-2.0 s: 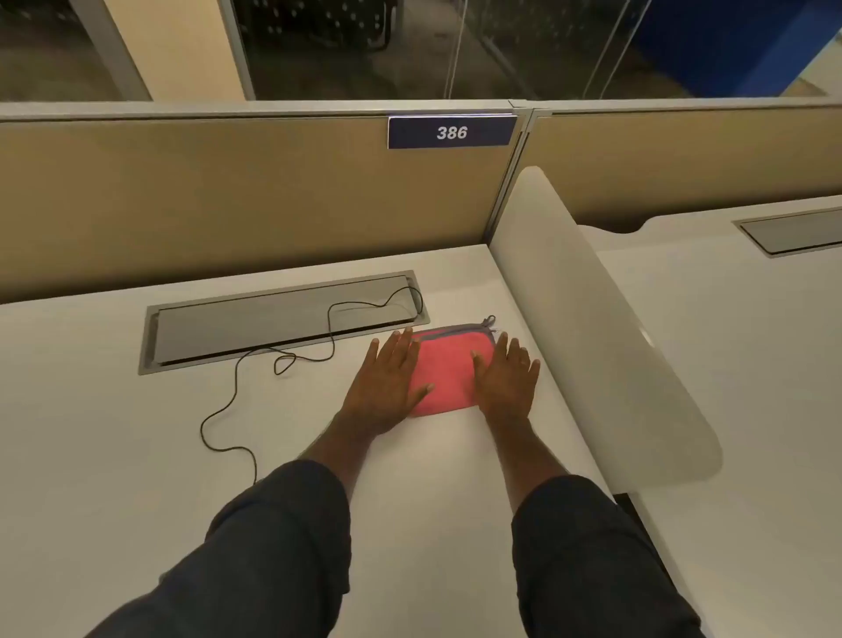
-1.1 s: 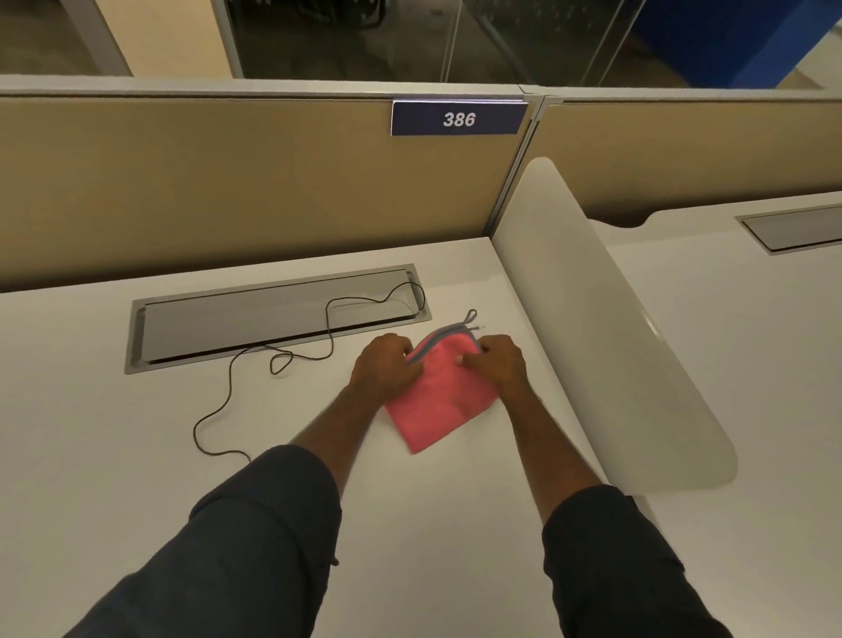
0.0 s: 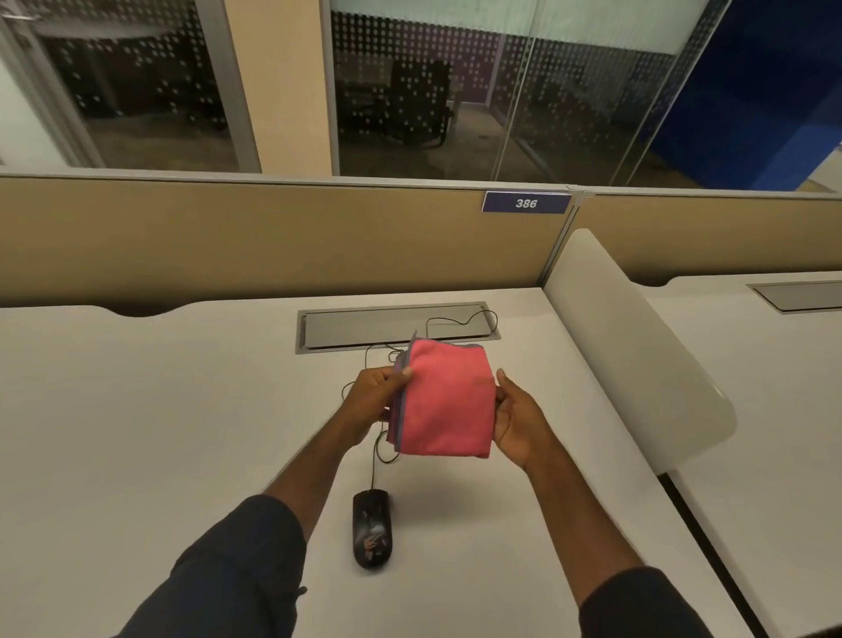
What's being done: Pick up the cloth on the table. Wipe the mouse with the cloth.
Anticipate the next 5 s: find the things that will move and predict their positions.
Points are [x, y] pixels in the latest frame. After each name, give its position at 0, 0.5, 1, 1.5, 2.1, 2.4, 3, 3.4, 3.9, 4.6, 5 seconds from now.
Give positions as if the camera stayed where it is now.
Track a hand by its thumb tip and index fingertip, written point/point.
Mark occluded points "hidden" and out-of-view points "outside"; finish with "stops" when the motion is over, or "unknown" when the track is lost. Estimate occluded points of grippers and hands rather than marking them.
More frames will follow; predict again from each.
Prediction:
pink cloth with grey trim: [445, 399] [414, 398] [413, 362] [425, 354] [392, 381] [399, 403] [413, 492] [400, 513] [394, 542] [424, 492] [396, 500]
left hand: [416, 366]/[415, 385] [368, 374]/[375, 377] [372, 354]/[374, 324] [336, 301]/[345, 284] [311, 334]/[335, 326] [352, 368]/[344, 310] [404, 414]/[409, 357] [395, 455]/[399, 412] [388, 484]/[386, 440] [370, 571]/[345, 482] [379, 572]/[347, 484]
right hand: [495, 374]/[474, 381] [466, 368]/[451, 378] [458, 361]/[455, 341] [507, 349]/[499, 324] [503, 376]/[461, 372] [508, 396]/[471, 399] [396, 479]/[385, 388] [414, 521]/[406, 449] [406, 527]/[398, 481] [437, 494]/[436, 448] [386, 525]/[385, 483]

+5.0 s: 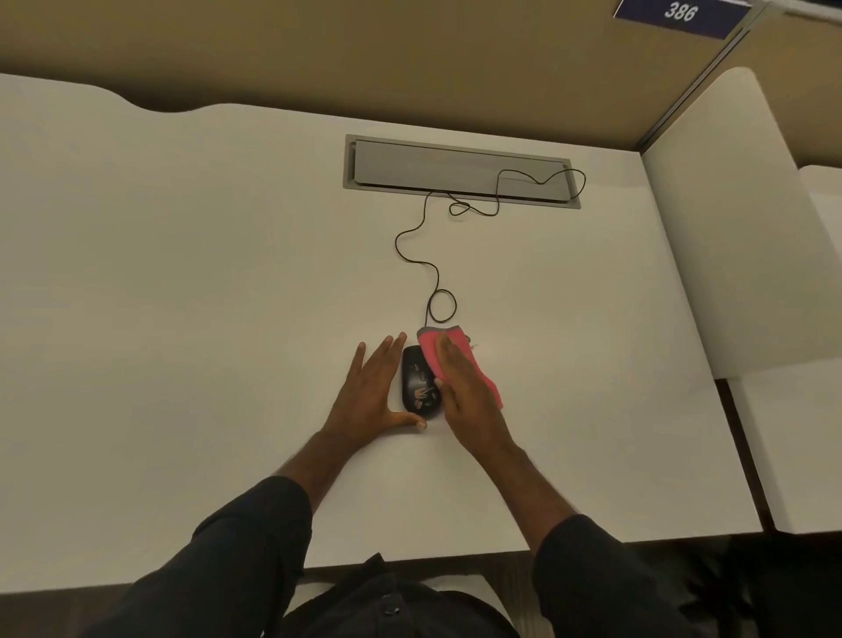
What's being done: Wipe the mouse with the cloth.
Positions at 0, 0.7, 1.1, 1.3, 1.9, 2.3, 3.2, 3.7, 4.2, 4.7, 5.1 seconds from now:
pink cloth with grey trim: [458, 360] [447, 361] [449, 363] [451, 375] [460, 370] [454, 392] [457, 391] [461, 372] [463, 398] [454, 362] [451, 367]
right hand: [442, 382]/[446, 342] [429, 375]/[431, 340] [427, 377]/[431, 343] [427, 393]/[436, 357] [435, 382]/[442, 343] [430, 424]/[444, 382] [430, 429]/[448, 382] [430, 388]/[441, 348] [438, 422]/[451, 382] [423, 373]/[426, 337] [414, 415]/[418, 355]

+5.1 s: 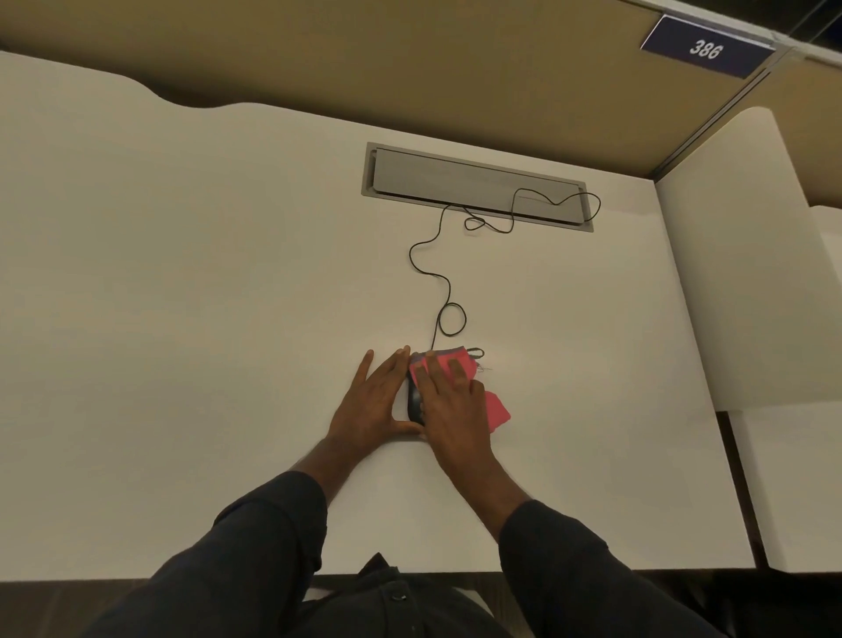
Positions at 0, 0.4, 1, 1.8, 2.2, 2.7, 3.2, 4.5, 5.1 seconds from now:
pink cloth with grey trim: [458, 381] [451, 395] [459, 410] [488, 409] [478, 372] [466, 375] [461, 415] [467, 381] [471, 406]
right hand: [418, 426]/[426, 367] [430, 441]/[419, 395] [444, 457]/[427, 413] [477, 436]/[465, 400] [455, 383]/[446, 353] [423, 414]/[426, 362] [438, 469]/[427, 418] [427, 394]/[430, 347] [451, 413]/[454, 372]

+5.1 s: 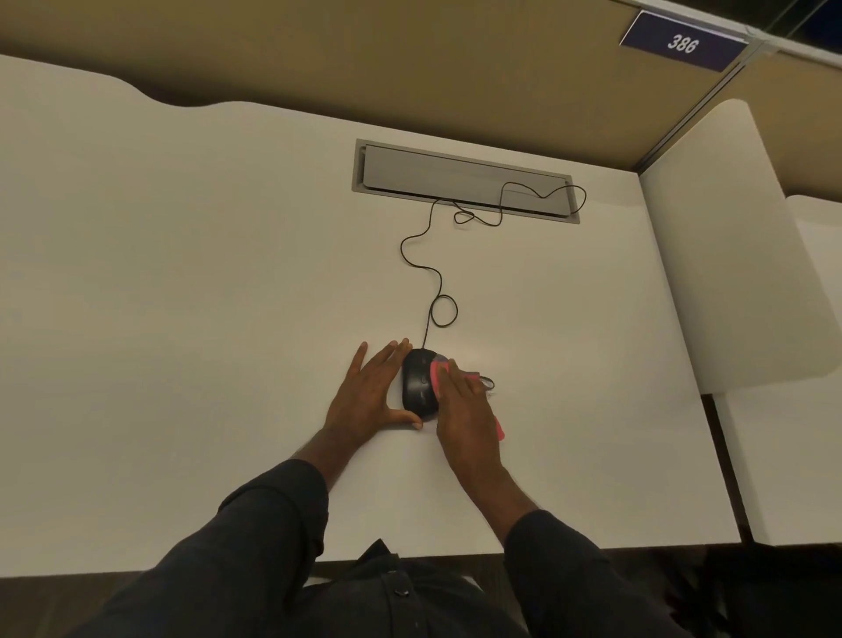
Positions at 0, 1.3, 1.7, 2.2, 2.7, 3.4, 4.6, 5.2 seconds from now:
pink cloth with grey trim: [464, 393] [463, 414] [471, 412] [481, 433] [412, 408] [391, 391] [420, 355] [380, 360]
left hand: [429, 420]/[406, 343] [429, 418]/[406, 344] [424, 423]/[404, 341] [413, 378]/[397, 335] [405, 386]/[380, 355] [406, 393]/[390, 335] [430, 381]/[419, 320] [390, 368]/[385, 331]
right hand: [445, 401]/[447, 360] [446, 464]/[430, 415] [473, 431]/[471, 399] [504, 410]/[504, 381] [436, 387]/[443, 355] [422, 366]/[414, 343] [435, 328]/[434, 314] [422, 403]/[443, 344]

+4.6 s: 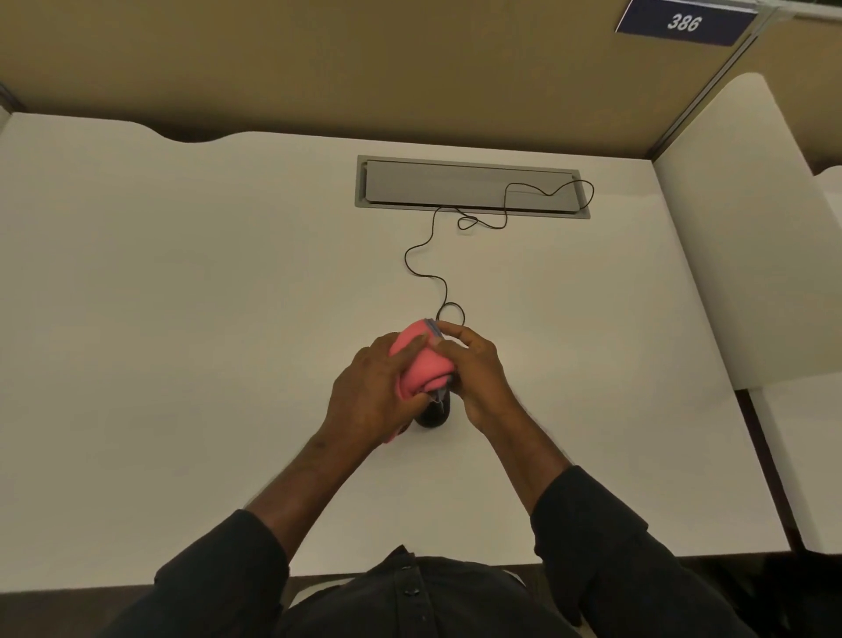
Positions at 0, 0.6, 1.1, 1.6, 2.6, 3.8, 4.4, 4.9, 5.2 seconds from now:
pink cloth with grey trim: [421, 366] [384, 372] [387, 380] [413, 363] [401, 384] [413, 449] [410, 426] [412, 381] [415, 369]
left hand: [432, 392]/[419, 331] [394, 380]/[388, 343] [399, 385]/[393, 351] [419, 374]/[422, 353] [404, 390]/[394, 367] [419, 463]/[401, 432] [414, 436]/[399, 410] [413, 387]/[398, 372] [419, 373]/[406, 363]
right hand: [435, 338]/[435, 323] [429, 413]/[448, 352] [429, 422]/[447, 358] stops

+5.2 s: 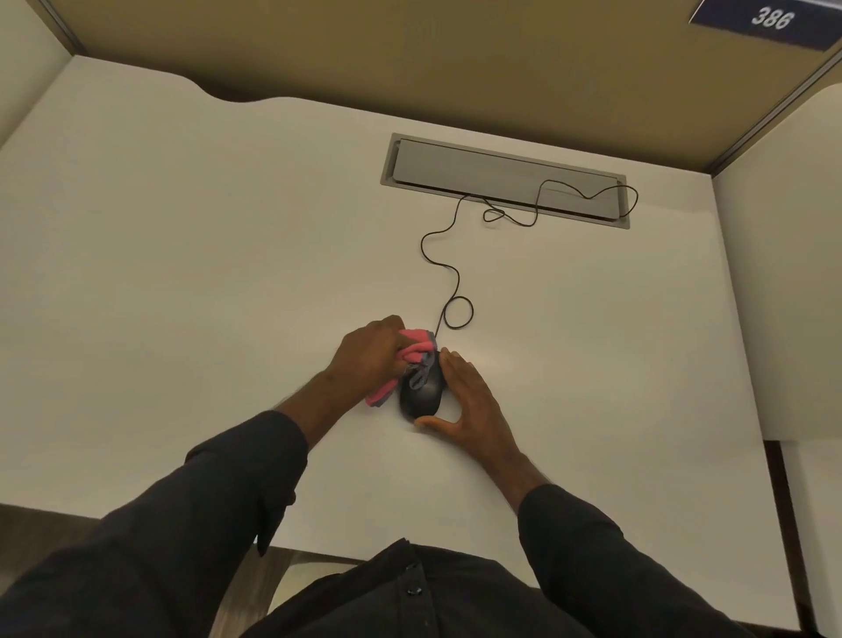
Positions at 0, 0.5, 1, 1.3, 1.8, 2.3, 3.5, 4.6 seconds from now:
pink cloth with grey trim: [409, 357] [420, 347] [408, 362] [407, 384] [404, 408] [405, 414] [407, 446] [410, 392]
left hand: [413, 362]/[402, 349] [427, 352]/[414, 335] [409, 371]/[402, 355] [404, 392]/[402, 373] [412, 421]/[402, 393] [411, 428]/[407, 399] [417, 455]/[396, 423] [414, 400]/[398, 381]

